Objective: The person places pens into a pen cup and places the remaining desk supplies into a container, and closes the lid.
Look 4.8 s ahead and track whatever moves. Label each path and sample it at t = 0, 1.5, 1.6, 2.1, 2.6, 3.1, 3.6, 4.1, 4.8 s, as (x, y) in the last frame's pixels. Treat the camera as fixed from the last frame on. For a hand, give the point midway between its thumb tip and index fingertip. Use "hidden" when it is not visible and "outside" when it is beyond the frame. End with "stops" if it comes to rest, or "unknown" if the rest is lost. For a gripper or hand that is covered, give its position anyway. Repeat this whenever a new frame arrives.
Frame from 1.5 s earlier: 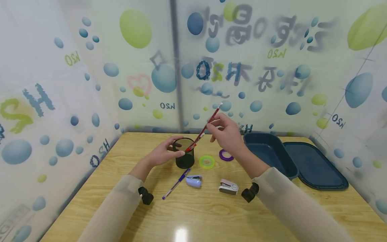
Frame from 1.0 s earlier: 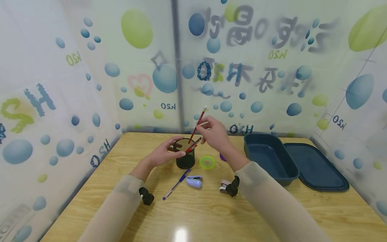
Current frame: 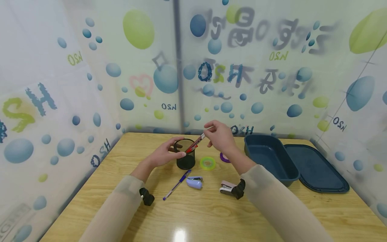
blue ballpoint pen: (177, 184) (177, 184) (177, 184) (177, 184) (175, 182) (175, 181) (182, 176) stops
right hand: (201, 130) (194, 167) (192, 168) (187, 171) (192, 172) (190, 173) (195, 171) (193, 172) (192, 173)

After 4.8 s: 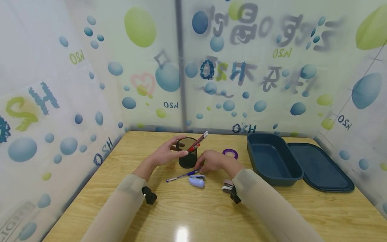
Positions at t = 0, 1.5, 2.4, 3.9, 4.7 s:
blue ballpoint pen: (184, 175) (191, 169) (207, 158) (206, 130) (196, 138)
right hand: (194, 171) (200, 163) (215, 152) (211, 123) (198, 128)

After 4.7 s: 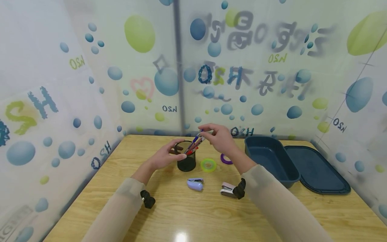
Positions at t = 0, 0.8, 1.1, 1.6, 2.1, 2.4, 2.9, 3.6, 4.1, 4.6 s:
left hand: (182, 147) (182, 147) (181, 148) (181, 148) (179, 145) (173, 142) (181, 164) (188, 180) (191, 183) (194, 185)
right hand: (196, 131) (197, 132) (202, 133) (215, 138) (238, 145) (256, 151) (283, 159) (289, 168) stops

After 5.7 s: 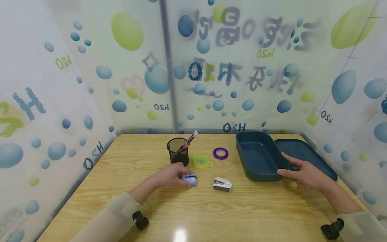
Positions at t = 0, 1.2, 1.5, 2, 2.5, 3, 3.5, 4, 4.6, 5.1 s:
light blue mini stapler: (189, 179) (228, 159) (239, 155) (249, 152) (257, 156) (257, 163) stops
left hand: (189, 182) (228, 161) (239, 157) (249, 154) (256, 157) (257, 163) (256, 161) (242, 157) (220, 174) (217, 184)

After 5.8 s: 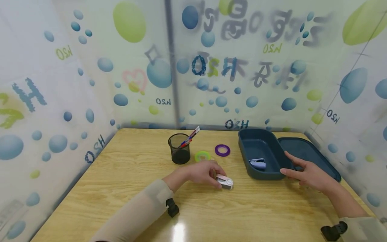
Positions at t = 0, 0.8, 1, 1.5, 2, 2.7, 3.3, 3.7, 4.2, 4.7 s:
pink and white mini stapler: (224, 182) (235, 166) (241, 162) (254, 154) (256, 145) (254, 147) (253, 151) stops
left hand: (220, 183) (231, 167) (237, 163) (251, 155) (252, 147) (252, 146) (245, 139) (229, 148) (211, 159) (202, 164)

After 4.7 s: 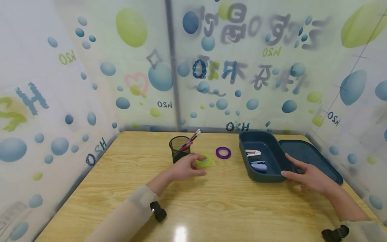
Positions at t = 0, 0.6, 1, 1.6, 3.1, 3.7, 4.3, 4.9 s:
green tape roll: (204, 160) (206, 165) (207, 169) (208, 171) (245, 153) (269, 155) (278, 161) (274, 169)
left hand: (203, 166) (206, 169) (208, 171) (208, 172) (246, 155) (270, 156) (279, 163) (265, 150)

